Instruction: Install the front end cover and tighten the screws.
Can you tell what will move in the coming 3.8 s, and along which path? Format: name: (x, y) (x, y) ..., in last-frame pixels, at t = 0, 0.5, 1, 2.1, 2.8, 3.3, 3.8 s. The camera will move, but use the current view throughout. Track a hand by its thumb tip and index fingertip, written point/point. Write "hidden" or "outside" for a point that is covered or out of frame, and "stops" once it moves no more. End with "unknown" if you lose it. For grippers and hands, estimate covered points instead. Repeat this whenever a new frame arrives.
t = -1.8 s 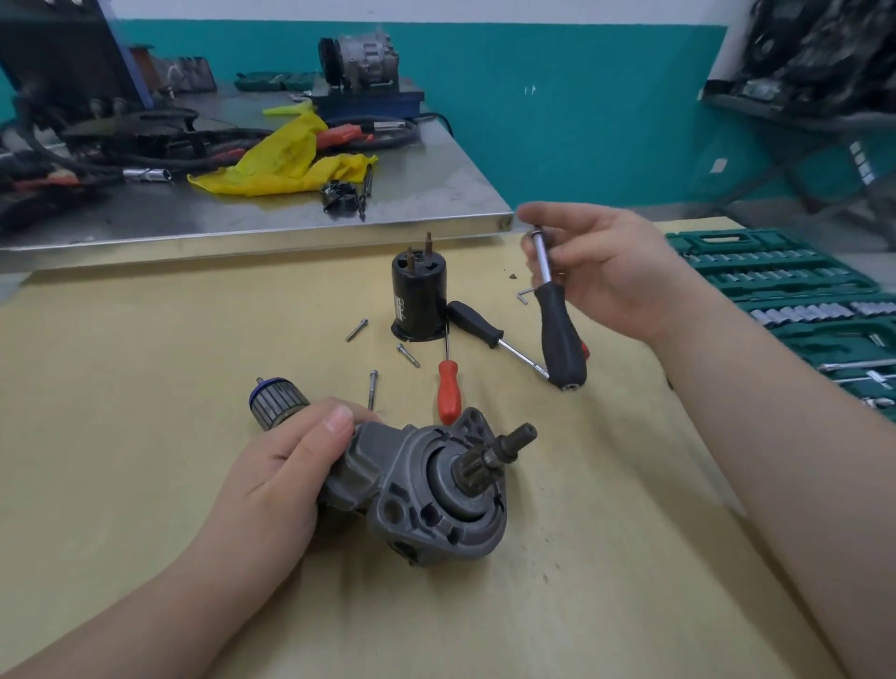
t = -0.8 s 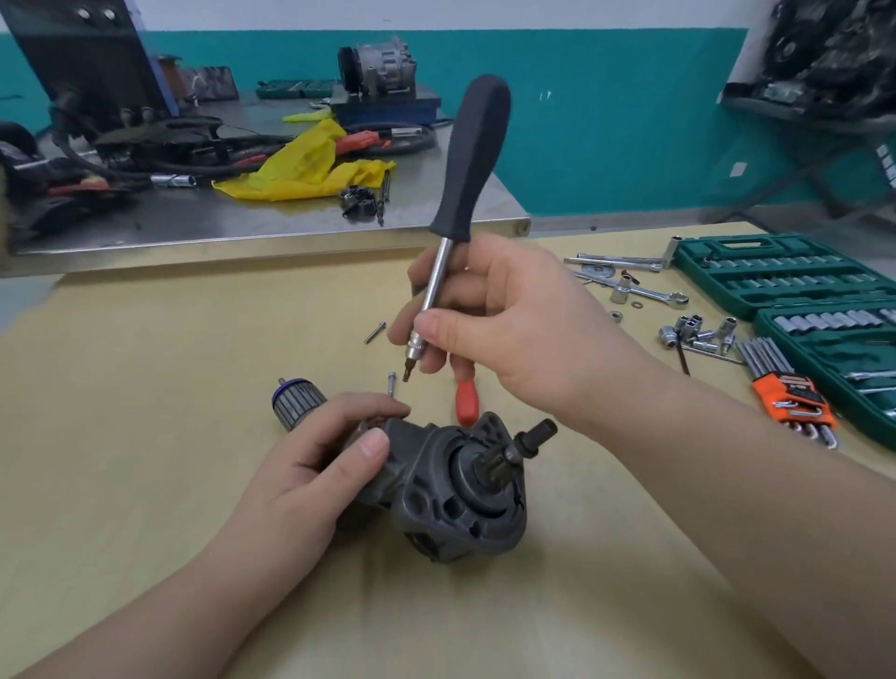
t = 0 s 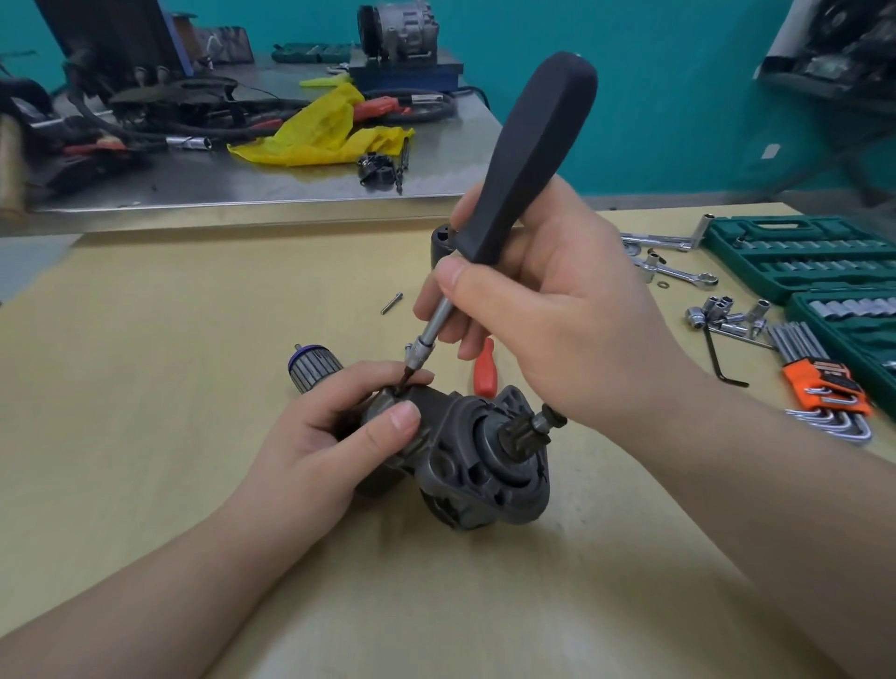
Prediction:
black-handled bit screwdriver: (486, 235) (478, 238) (485, 238) (498, 254) (499, 246) stops
left hand: (405, 407)/(423, 373) (402, 402)/(423, 368) (403, 406)/(427, 373) (406, 403)/(430, 374) (407, 416)/(412, 372) (404, 416)/(405, 386) (405, 413)/(407, 384)
right hand: (449, 270)/(461, 236) (440, 275)/(457, 241) (442, 271)/(461, 240) (482, 207)/(459, 150) (514, 177)/(547, 91) (537, 166)/(564, 95) (561, 156)/(563, 98)

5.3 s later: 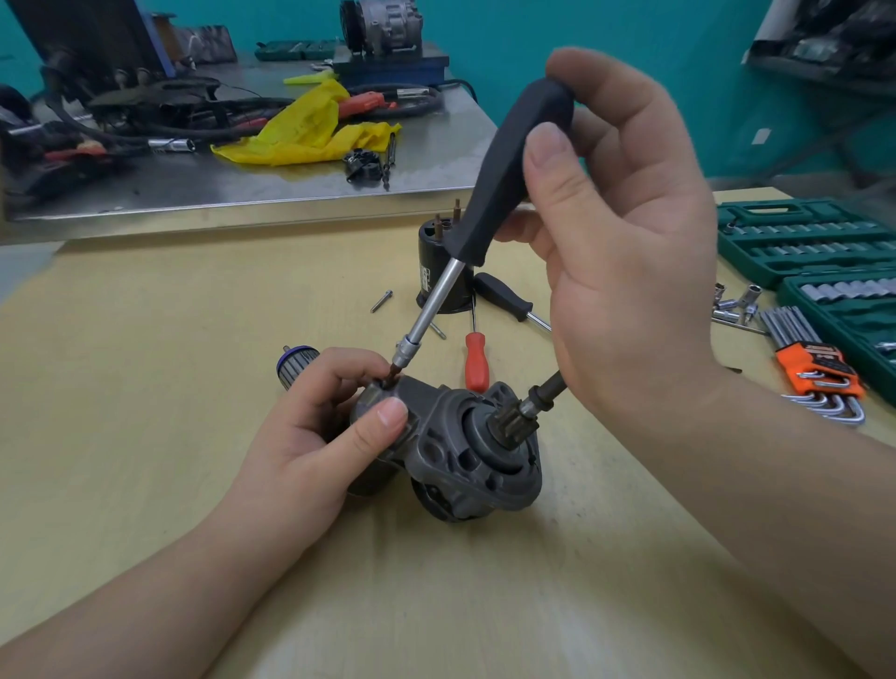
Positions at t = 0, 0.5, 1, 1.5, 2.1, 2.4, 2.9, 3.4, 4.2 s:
right hand: (530, 154)/(542, 94) (522, 151)/(541, 101) (542, 144)/(543, 106) (553, 149)/(544, 110) (529, 151)/(544, 109) (548, 155)/(544, 111) (538, 150)/(547, 108) (523, 145)/(544, 100) (515, 158)/(536, 102)

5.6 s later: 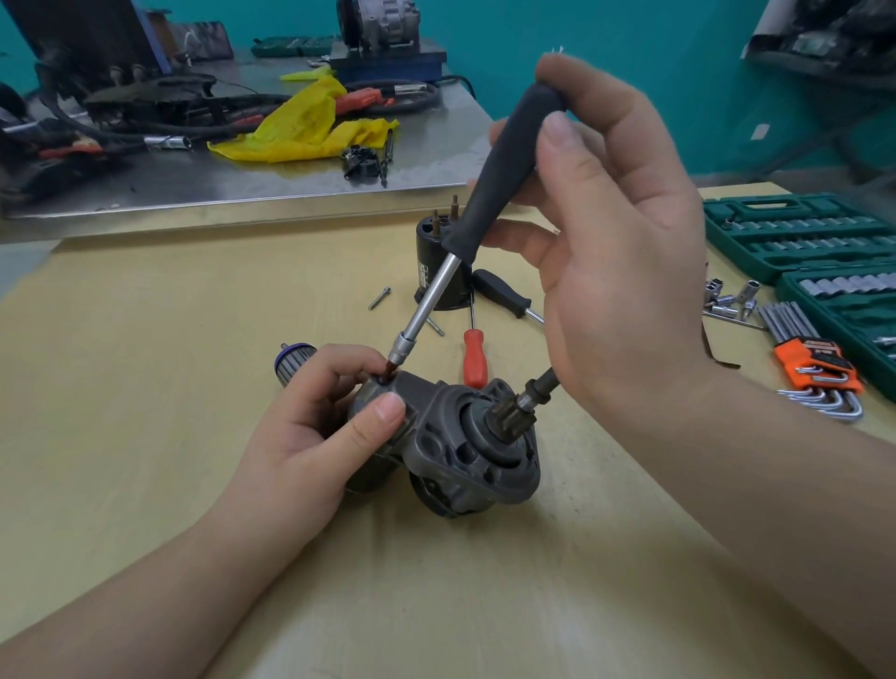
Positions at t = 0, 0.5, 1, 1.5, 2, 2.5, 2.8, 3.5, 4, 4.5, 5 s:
right hand: (539, 154)/(528, 101) (536, 166)/(527, 106) (518, 161)/(526, 103) (517, 152)/(531, 104) (532, 158)/(533, 106) (521, 172)/(525, 108) (498, 159)/(532, 104) (531, 164)/(524, 108) (512, 157)/(537, 114) (515, 173)/(523, 115) (500, 168)/(517, 84)

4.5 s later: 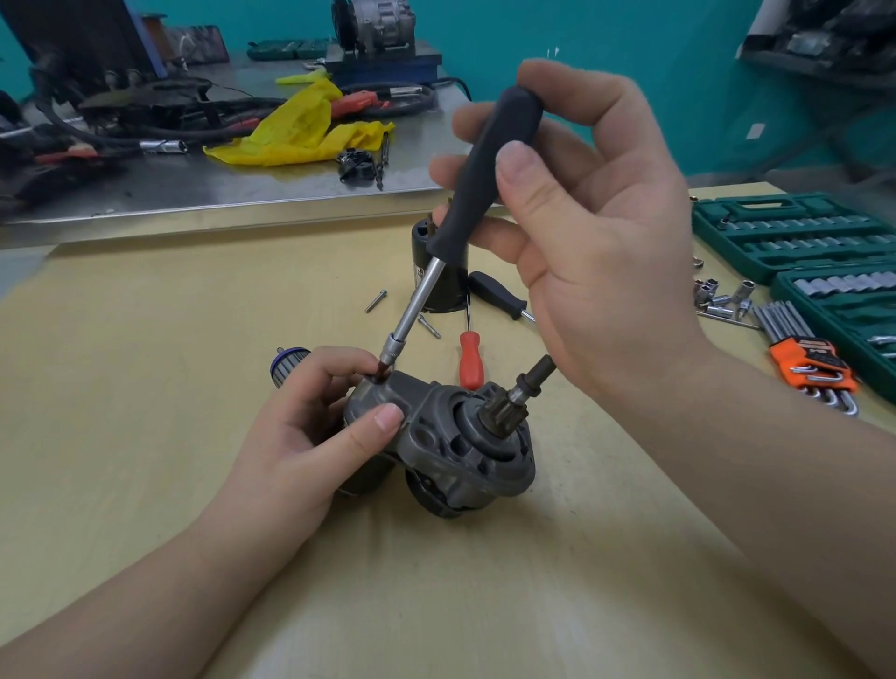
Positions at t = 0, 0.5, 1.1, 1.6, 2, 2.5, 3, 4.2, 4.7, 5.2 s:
black-handled bit screwdriver: (454, 234) (454, 232) (462, 241) (469, 240) (457, 236) (458, 236) (461, 238) (466, 244) (470, 247) (601, 186)
left hand: (388, 415)/(382, 375) (394, 414)/(382, 372) (391, 416)/(385, 377) (401, 418)/(387, 379) (389, 419)/(381, 382) (397, 403)/(387, 366) (429, 472)/(407, 378) (459, 548)/(422, 382) (465, 547)/(426, 386) (467, 554)/(435, 384)
right hand: (507, 177)/(514, 119) (491, 172)/(508, 89) (480, 169)/(497, 133) (487, 162)/(506, 149) (483, 166)/(489, 117) (495, 167)/(485, 121) (487, 176)/(484, 141) (488, 181)/(485, 173) (488, 181)/(492, 181) (599, 99)/(598, 96)

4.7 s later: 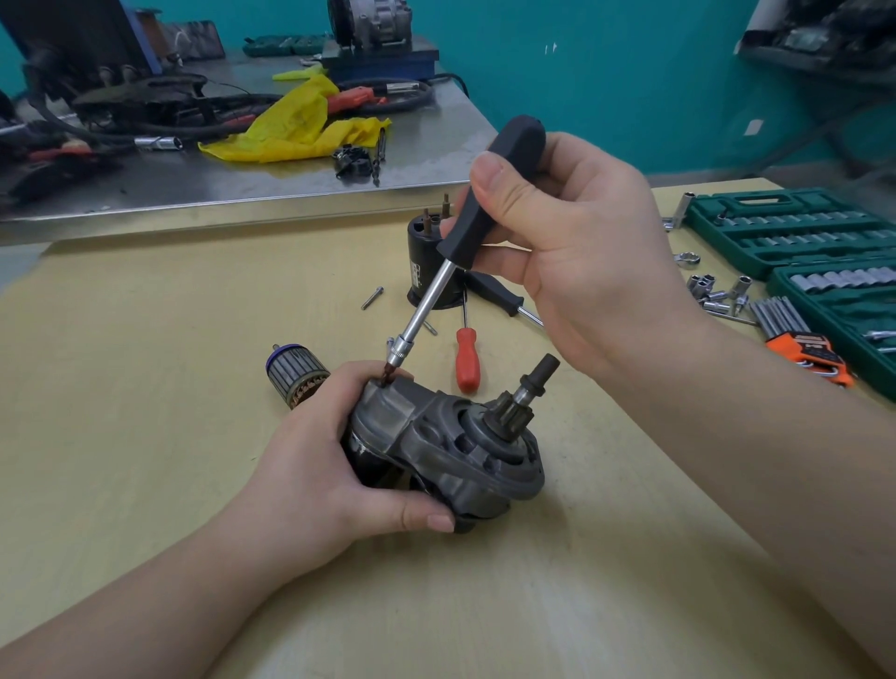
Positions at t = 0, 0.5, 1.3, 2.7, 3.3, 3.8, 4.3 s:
black-handled bit screwdriver: (465, 242) (598, 181) (581, 313) (526, 292) stops
starter assembly with gray metal end cover: (434, 449) (438, 448) (437, 448) (428, 462) (408, 447) (416, 440) (429, 438)
left hand: (460, 542)/(421, 382) (462, 548)/(430, 380) (463, 549)/(430, 382) (438, 479)/(402, 397) (394, 436)/(373, 402) (375, 393)/(380, 415) (376, 384)/(368, 433)
right hand: (483, 176)/(486, 176) (594, 93)/(594, 90) (550, 278)/(545, 249) (464, 419)/(452, 395) (432, 336)/(457, 362) (421, 325)/(434, 353) (420, 341)/(435, 374)

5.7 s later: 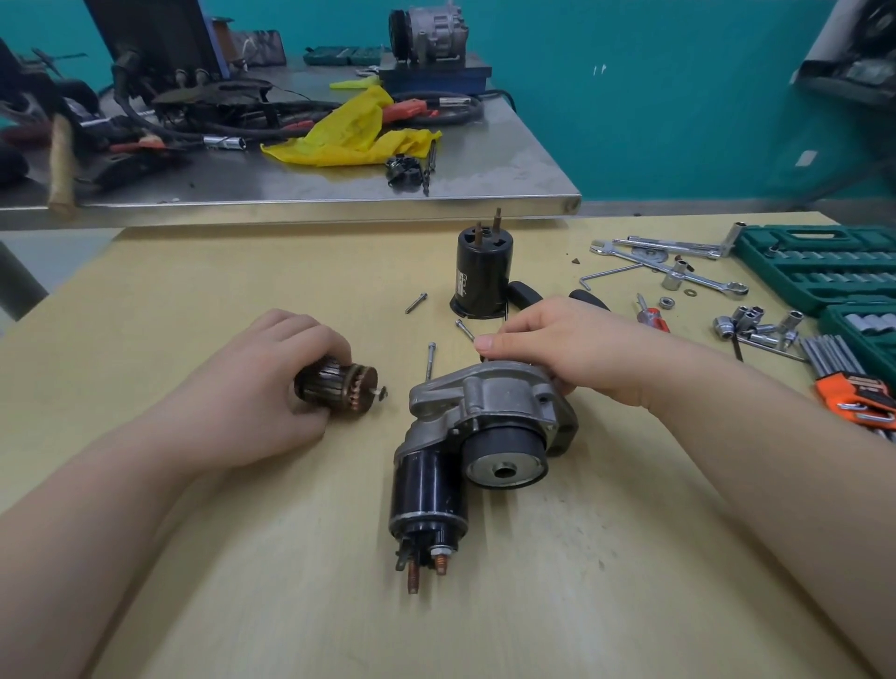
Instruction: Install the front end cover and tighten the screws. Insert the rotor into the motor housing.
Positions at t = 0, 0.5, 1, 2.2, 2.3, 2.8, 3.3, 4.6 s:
rotor with blue ring: (333, 385) (336, 385) (334, 377) (327, 361) (323, 352) (295, 286) (308, 281) (347, 259)
black cylindrical motor housing: (483, 273) (483, 273) (483, 273) (462, 260) (449, 238) (398, 257) (404, 260) (433, 263)
left hand: (319, 419)/(346, 373) (348, 422)/(350, 356) (306, 427)/(294, 373) (326, 387)/(312, 364) (320, 374)/(310, 356) (292, 307)/(306, 283) (315, 290)/(319, 280) (359, 291)/(317, 229)
right hand: (469, 332)/(486, 369) (469, 332)/(483, 368) (515, 273)/(521, 305) (444, 237)/(473, 214) (443, 202)/(465, 207) (412, 215)/(406, 234) (427, 221)/(422, 238) (454, 225)/(433, 253)

